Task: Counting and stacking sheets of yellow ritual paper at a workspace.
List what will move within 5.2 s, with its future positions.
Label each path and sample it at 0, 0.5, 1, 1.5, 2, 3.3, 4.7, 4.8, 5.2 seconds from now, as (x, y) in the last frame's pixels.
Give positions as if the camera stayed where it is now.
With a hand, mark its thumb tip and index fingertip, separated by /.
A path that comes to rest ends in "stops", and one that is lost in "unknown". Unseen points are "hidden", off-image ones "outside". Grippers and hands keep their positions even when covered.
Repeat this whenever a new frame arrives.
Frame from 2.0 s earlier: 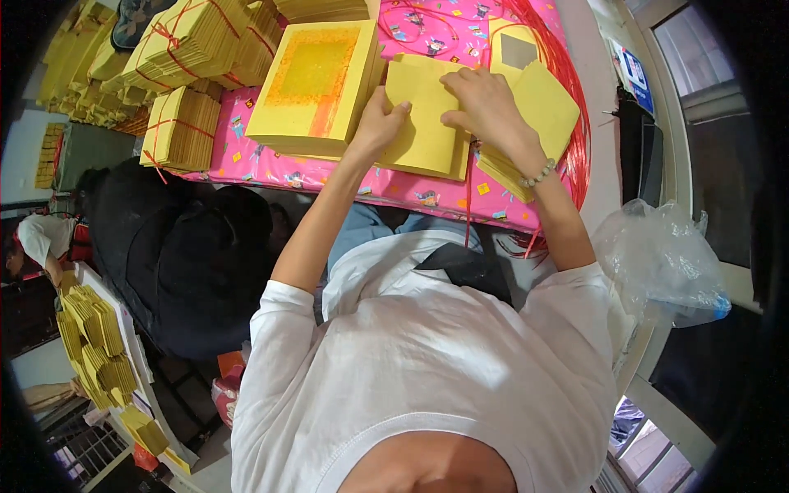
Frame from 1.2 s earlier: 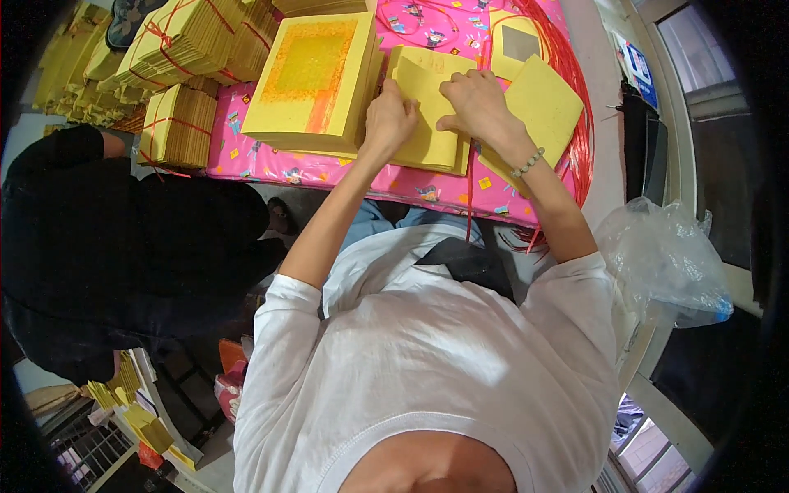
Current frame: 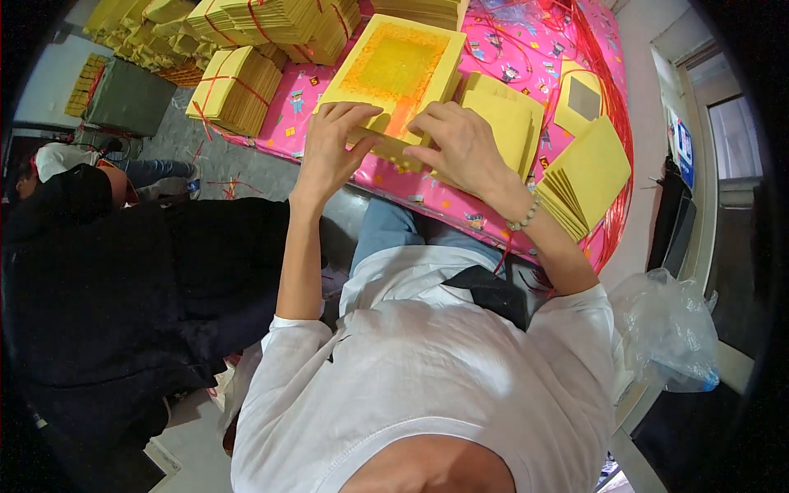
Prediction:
batch of yellow ritual paper: (392, 76) (392, 75) (392, 72) (391, 68) (405, 55) (452, 99) (470, 128) (474, 131) (471, 138)
left hand: (375, 139)/(377, 113) (374, 128)/(377, 118) (378, 129)/(377, 117) (376, 117)/(376, 108) (353, 86)/(362, 69) (448, 79)/(434, 66) (458, 114)/(453, 82) (460, 114)/(458, 83) (461, 122)/(461, 93)
right hand: (416, 148)/(420, 129) (415, 130)/(426, 131) (415, 121)/(424, 120) (420, 119)/(423, 108) (428, 101)/(472, 52) (469, 98)/(463, 82) (504, 104)/(493, 94) (523, 94)/(509, 85) (541, 92)/(522, 92)

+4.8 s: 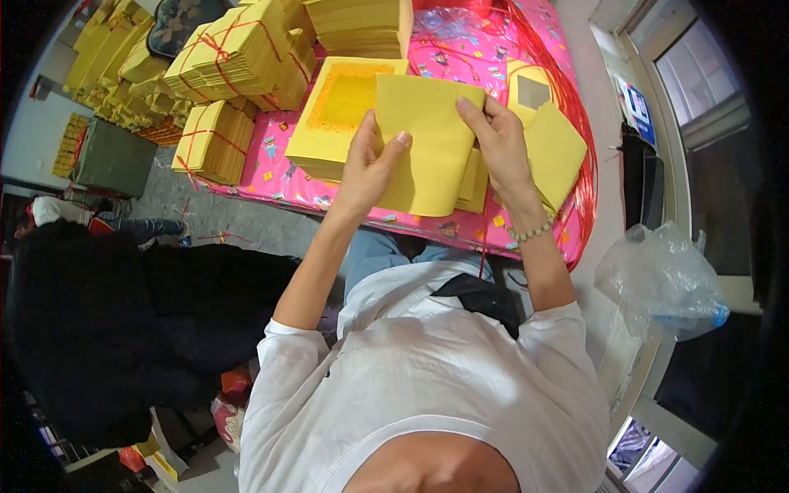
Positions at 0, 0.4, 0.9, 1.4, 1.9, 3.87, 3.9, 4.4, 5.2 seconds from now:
batch of yellow ritual paper: (425, 144) (431, 153) (427, 158) (448, 136) (454, 144) (434, 140) stops
left hand: (408, 131)/(402, 104) (410, 137)/(406, 112) (408, 140)/(402, 116) (430, 115)/(426, 99) (436, 128)/(425, 117) (352, 154)/(361, 131) (348, 156)/(356, 132) (340, 165)/(341, 151) (342, 155)/(339, 152)
right hand: (459, 100)/(448, 96) (474, 94)/(460, 98) (449, 148)/(442, 149) (466, 160)/(463, 162) (469, 176)/(476, 174) (456, 161)/(458, 134) (450, 160)/(450, 133) (377, 166)/(382, 156) (376, 154)/(385, 155)

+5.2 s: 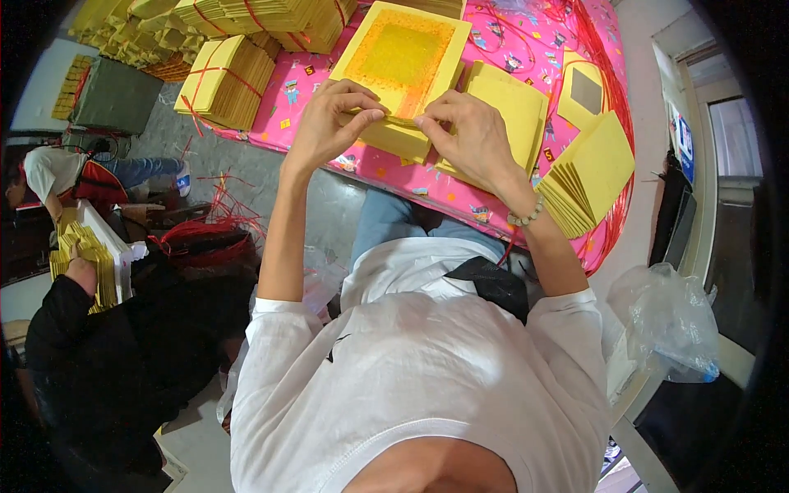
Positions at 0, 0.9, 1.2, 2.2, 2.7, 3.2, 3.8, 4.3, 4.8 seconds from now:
batch of yellow ritual paper: (399, 62) (406, 58) (415, 80) (466, 92) (481, 98) (494, 117) (493, 137) (483, 112) (496, 99)
left hand: (381, 114)/(377, 110) (364, 87)/(379, 73) (379, 79)/(393, 62) (456, 66)/(460, 67) (469, 84)/(467, 62) (478, 110)/(478, 77) (476, 120)/(478, 92) (475, 92)/(479, 72) (489, 79)/(490, 61)
right hand: (425, 121)/(432, 123) (426, 99)/(457, 61) (435, 107)/(477, 37) (490, 92)/(477, 79) (491, 113)/(490, 84) (501, 131)/(502, 101) (548, 101)/(531, 93) (516, 114)/(504, 114) (514, 128)/(505, 132)

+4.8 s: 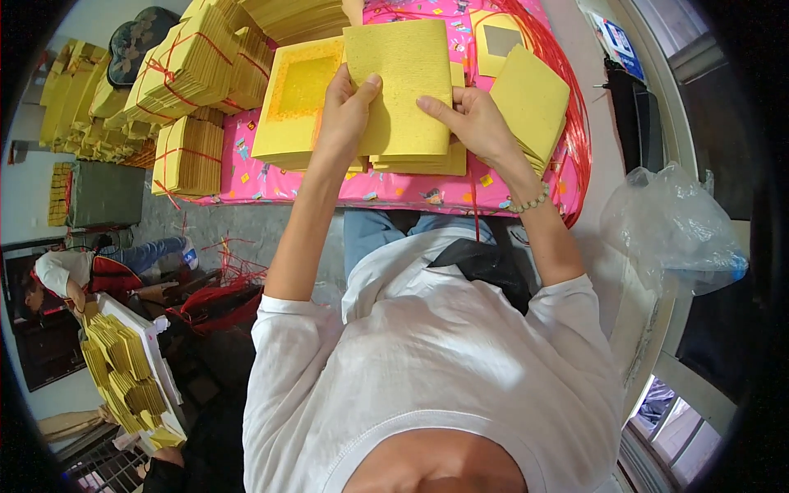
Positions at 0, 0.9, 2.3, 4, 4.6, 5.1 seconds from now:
batch of yellow ritual paper: (398, 88) (405, 99) (414, 118) (376, 107) stops
batch of yellow ritual paper: (303, 95) (303, 95) (303, 95) (313, 95) (309, 87) (330, 91)
left hand: (376, 74)/(376, 57) (383, 84)/(385, 68) (399, 109)/(392, 73) (312, 147)/(313, 139) (300, 128)/(306, 113) (292, 107)/(301, 86)
right hand: (418, 107)/(419, 113) (435, 73)/(437, 74) (436, 121)/(437, 105) (342, 138)/(355, 134) (330, 121)/(346, 110) (349, 118)/(356, 52)

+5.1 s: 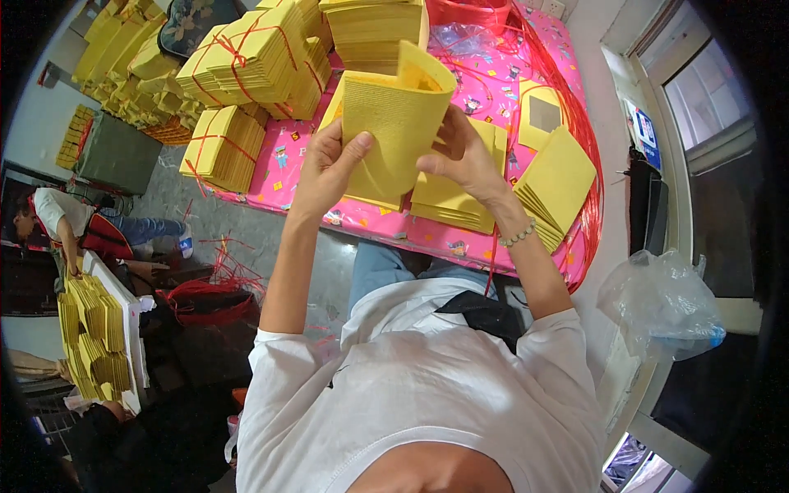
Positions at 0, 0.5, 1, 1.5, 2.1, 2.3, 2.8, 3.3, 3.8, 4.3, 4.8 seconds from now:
batch of yellow ritual paper: (392, 127) (434, 141) (443, 146) (448, 149) (449, 152) (451, 153) (457, 155) (469, 161) (455, 169) (449, 157) (454, 151)
left hand: (368, 135)/(379, 117) (417, 127)/(410, 100) (426, 122)/(427, 118) (430, 126)/(431, 127) (433, 128)/(436, 130) (436, 130)/(437, 130) (443, 139)/(442, 130) (447, 159)/(442, 130) (432, 151)/(430, 127) (424, 134)/(422, 117) (430, 133)/(427, 117)
right hand: (416, 162)/(429, 99) (440, 158)/(440, 127) (456, 140)/(451, 125) (462, 139)/(455, 130) (461, 149)/(455, 138) (464, 151)/(456, 142) (465, 162)/(473, 129) (485, 160)/(478, 145) (494, 120)/(483, 129) (464, 148)/(462, 149) (466, 181)/(465, 184)

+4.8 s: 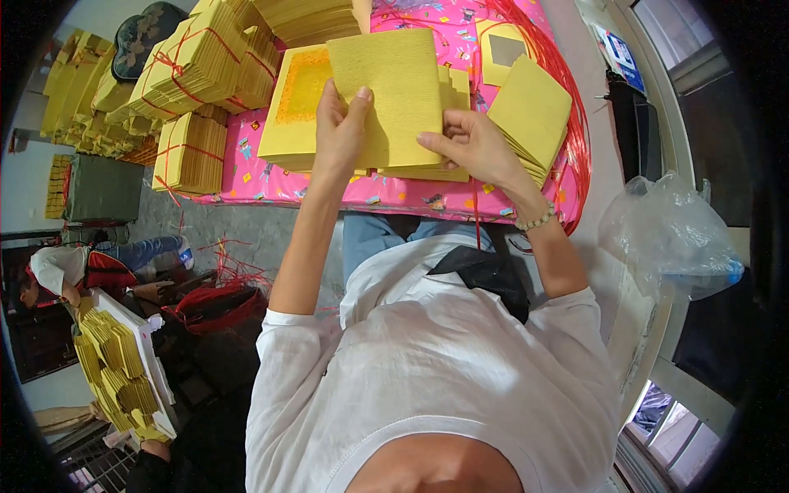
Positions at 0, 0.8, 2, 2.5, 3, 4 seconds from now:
batch of yellow ritual paper: (390, 99) (412, 104) (423, 114) (385, 108) stops
left hand: (372, 88)/(367, 73) (391, 90)/(389, 86) (404, 114)/(388, 77) (339, 149)/(338, 118) (322, 157)/(317, 139) (316, 146)/(317, 134)
right hand: (421, 130)/(424, 134) (433, 92)/(449, 57) (440, 129)/(446, 93) (394, 118)/(389, 93) (353, 155)/(358, 137) (348, 128)/(360, 125)

